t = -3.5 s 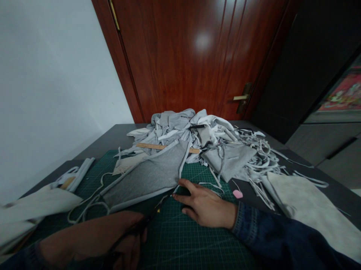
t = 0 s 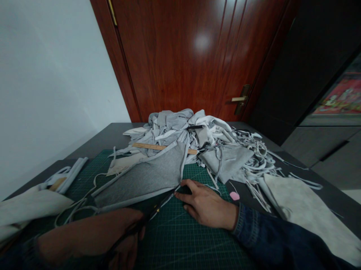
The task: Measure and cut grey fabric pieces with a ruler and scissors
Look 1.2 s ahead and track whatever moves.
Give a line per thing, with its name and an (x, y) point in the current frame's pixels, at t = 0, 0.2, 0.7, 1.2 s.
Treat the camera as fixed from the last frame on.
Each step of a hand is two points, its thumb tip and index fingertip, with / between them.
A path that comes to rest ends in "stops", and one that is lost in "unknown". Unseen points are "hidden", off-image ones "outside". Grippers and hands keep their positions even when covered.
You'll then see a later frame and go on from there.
black scissors: (146, 219) (146, 220) (147, 194) (147, 173)
right hand: (186, 208)/(174, 194) (185, 208)/(173, 194) (185, 208)/(173, 194) (171, 200)/(165, 190)

